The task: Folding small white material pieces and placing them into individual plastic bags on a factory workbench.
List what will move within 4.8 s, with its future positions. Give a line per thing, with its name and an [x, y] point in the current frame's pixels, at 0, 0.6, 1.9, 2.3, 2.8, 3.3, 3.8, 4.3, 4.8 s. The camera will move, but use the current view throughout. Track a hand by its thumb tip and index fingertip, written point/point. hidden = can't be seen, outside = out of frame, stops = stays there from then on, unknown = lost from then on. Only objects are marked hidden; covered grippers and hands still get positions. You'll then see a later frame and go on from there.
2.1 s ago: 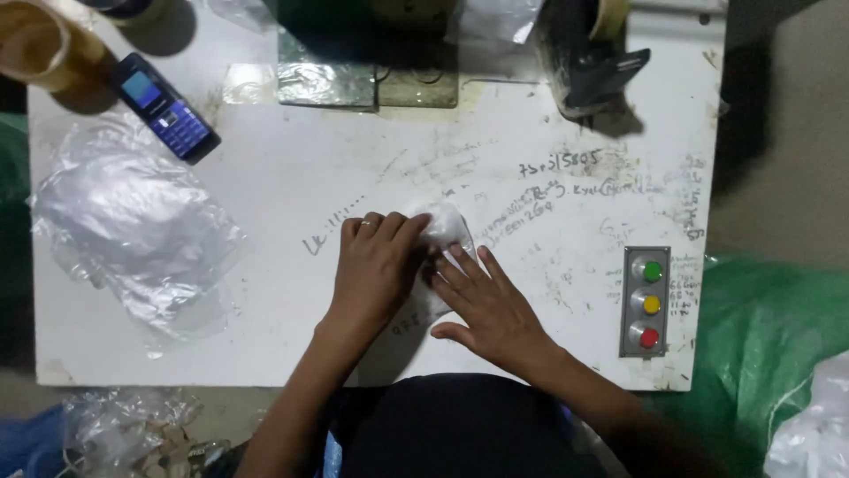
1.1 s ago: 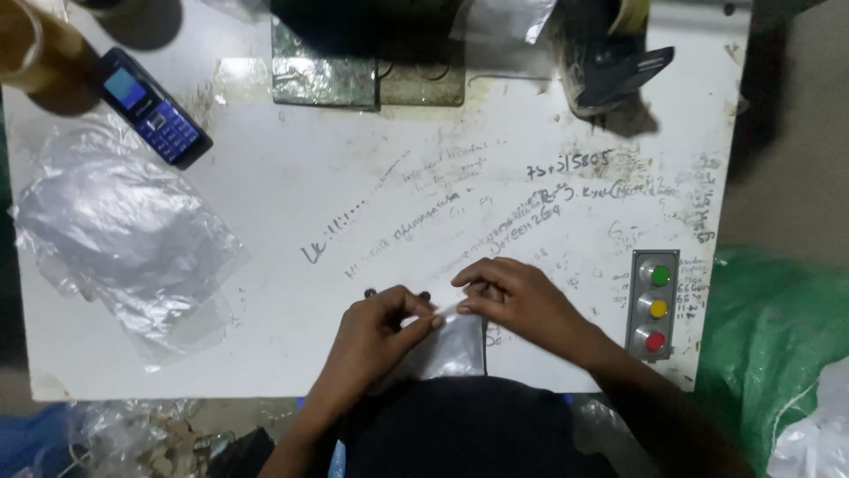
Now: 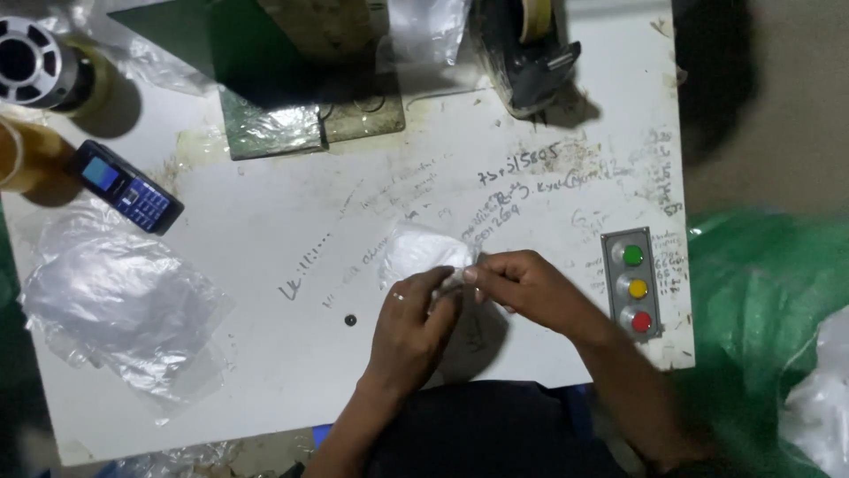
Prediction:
small white plastic packet: [427, 259] [437, 299] hidden hidden hidden hidden hidden hidden hidden
stack of white plastic bags: hidden hidden outside outside [519, 219] [441, 393] [452, 375] [448, 378] [499, 350]
stack of white plastic bags: hidden hidden outside outside [383, 285] [365, 240] stops
left hand: [457, 290]/[452, 295] [440, 291]/[424, 267] outside outside [361, 262]/[357, 219] [438, 415]/[410, 363] [369, 421]/[371, 422] [404, 410]/[396, 377] [177, 305]/[181, 307]
right hand: [467, 272]/[474, 300] [439, 281]/[446, 241] [466, 53]/[481, 42] outside [537, 226]/[569, 185] [494, 440]/[519, 444] [471, 380]/[468, 367] [460, 385]/[463, 351] [493, 371]/[507, 310]

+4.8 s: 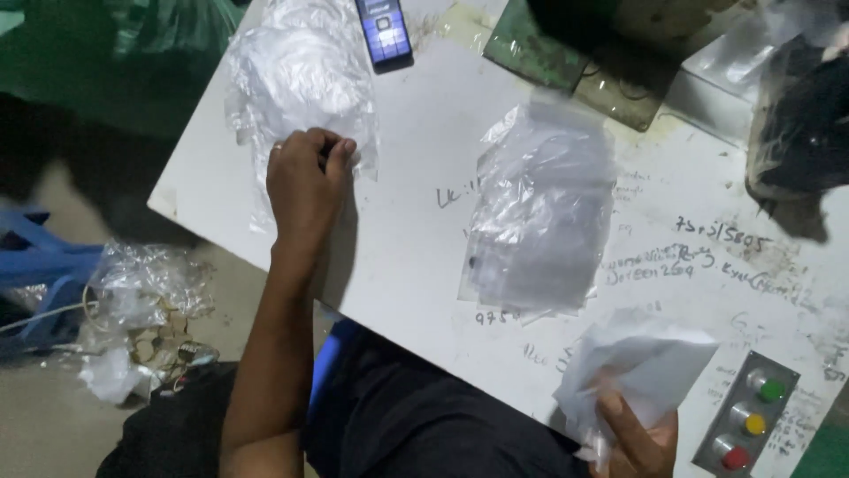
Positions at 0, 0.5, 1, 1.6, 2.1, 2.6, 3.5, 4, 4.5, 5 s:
stack of white plastic bags: [637, 374] [618, 358] [573, 364] [562, 336] [579, 330] [610, 304] [668, 314] [666, 328] [608, 364] [603, 365]
clear plastic bag: [302, 93] [344, 125] [459, 284] [497, 323] [570, 309] [613, 302] [673, 313] [672, 327] [612, 363] [607, 364]
left hand: [344, 142]/[340, 147] [395, 179]/[375, 189] [448, 249]/[449, 270] [508, 296]/[512, 311] [605, 326]/[598, 318] [732, 371]/[709, 363] [669, 299]/[654, 291] [667, 321]/[672, 313] [628, 331]/[624, 320] [612, 312]/[611, 315]
right hand: [607, 392]/[636, 346] [604, 364]/[615, 333] [558, 366]/[573, 347] [562, 340]/[575, 343] [594, 359]/[599, 329] [653, 388]/[653, 393] [705, 323]/[700, 302] [636, 371]/[714, 349] [625, 368]/[630, 346] [631, 351]/[632, 347]

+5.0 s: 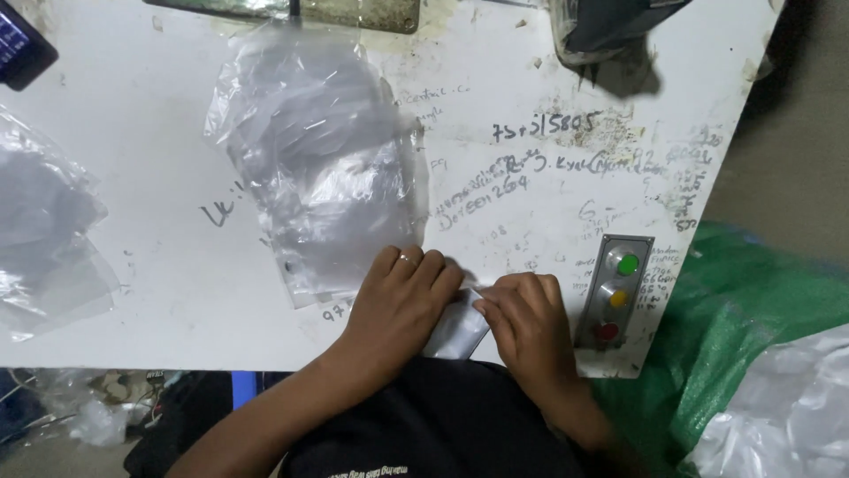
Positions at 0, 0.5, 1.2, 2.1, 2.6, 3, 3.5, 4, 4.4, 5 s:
stack of white plastic bags: [458, 325] [496, 295] [467, 233] [620, 192] [591, 189] stops
stack of white plastic bags: [322, 166] [322, 166] [322, 166] [322, 166] [351, 195] [415, 350] [467, 266] [460, 265] [450, 280] [442, 280]
clear plastic bag: [458, 325] [496, 295] [467, 233] [620, 192] [591, 189] stops
left hand: [446, 276]/[446, 280] [467, 326]/[463, 326] [506, 287]/[480, 295] [364, 235]/[361, 232] [307, 216]/[306, 214] [376, 358]/[345, 396] [398, 335]/[362, 257] [14, 245]/[21, 247] [19, 206]/[14, 236] [83, 218]/[71, 223]
right hand: [479, 302]/[483, 293] [604, 175]/[633, 163] [642, 72]/[621, 114] [605, 251]/[625, 209] [365, 273]/[421, 172] [457, 332]/[457, 288] [445, 301]/[453, 281] [427, 286]/[460, 237] [417, 299]/[450, 249] [412, 296]/[433, 255]

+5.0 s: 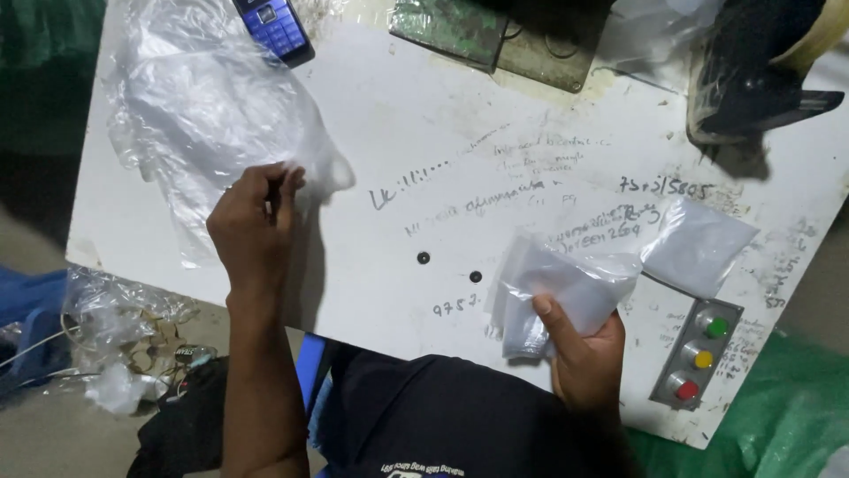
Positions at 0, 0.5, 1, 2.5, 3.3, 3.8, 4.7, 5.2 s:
stack of white plastic bags: [564, 292] [520, 324] [560, 299] [656, 301] [711, 257] [636, 235] [570, 320] [574, 325]
clear plastic bag: [265, 126] [381, 236] [487, 272] [559, 256] [621, 240] [574, 227] [530, 323] [530, 328]
left hand: [296, 172]/[286, 175] [391, 235]/[375, 231] [476, 222]/[475, 250] [559, 263]/[555, 261] [552, 276]/[567, 258] [533, 248]/[552, 211] [517, 303]/[503, 289] [502, 290]/[501, 285]
right hand: [542, 297]/[556, 270] [487, 335]/[507, 267] [506, 292]/[508, 275] [554, 305]/[540, 257] [634, 267]/[622, 234] [569, 246]/[567, 223] [535, 320]/[536, 304] [522, 305]/[529, 282]

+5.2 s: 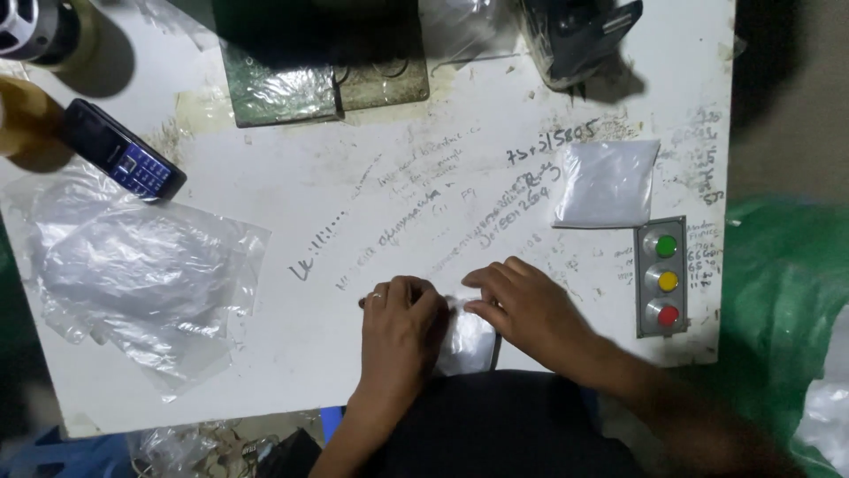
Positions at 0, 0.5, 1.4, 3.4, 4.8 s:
stack of white plastic bags: [464, 336] [400, 295] [453, 259] hidden hidden
clear plastic bag: [464, 336] [400, 295] [453, 259] hidden hidden
left hand: [438, 306]/[435, 302] [415, 326]/[408, 332] [467, 286]/[465, 295] [477, 317]/[474, 301] [406, 191]/[398, 177]
right hand: [466, 310]/[466, 285] outside [489, 275]/[500, 304] [717, 197]/[716, 177] [424, 199]/[417, 188]

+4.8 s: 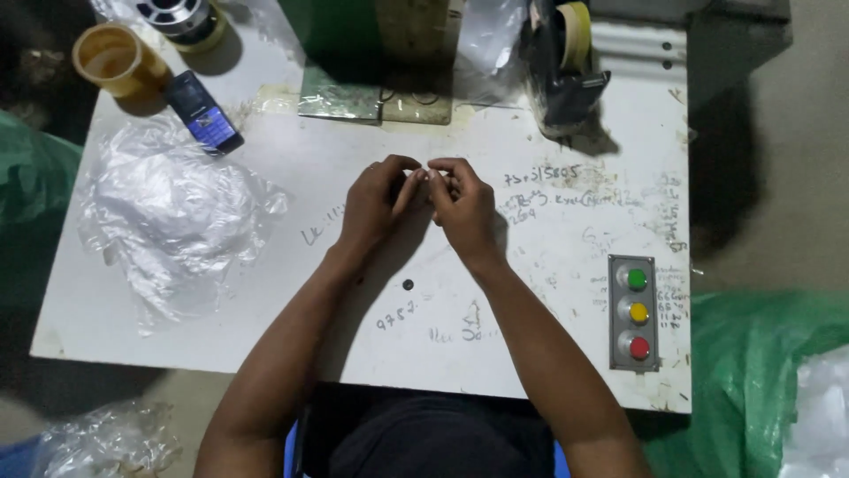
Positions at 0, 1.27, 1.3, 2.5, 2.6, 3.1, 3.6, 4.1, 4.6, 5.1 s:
stack of white plastic bags: [491, 46] [491, 46] [491, 46] [579, 245] [496, 335] [413, 407] [423, 351] [474, 314] [500, 322] [489, 321]
clear plastic bag: hidden hidden hidden hidden hidden hidden hidden [183, 223] [183, 202] [218, 217]
left hand: [420, 174]/[415, 165] outside outside [407, 302]/[394, 283] [398, 331]/[372, 304] [386, 401]/[375, 435] [397, 369]/[399, 359] [353, 395]/[398, 356] [236, 214]/[231, 232] [280, 243]/[261, 247]
right hand: [434, 173]/[430, 167] [518, 33]/[517, 39] [514, 24]/[517, 29] [577, 303]/[561, 273] [552, 382]/[529, 356] [434, 470]/[425, 396] [418, 388]/[448, 346] [453, 338]/[453, 321] [469, 345]/[496, 292] [465, 336]/[493, 297]

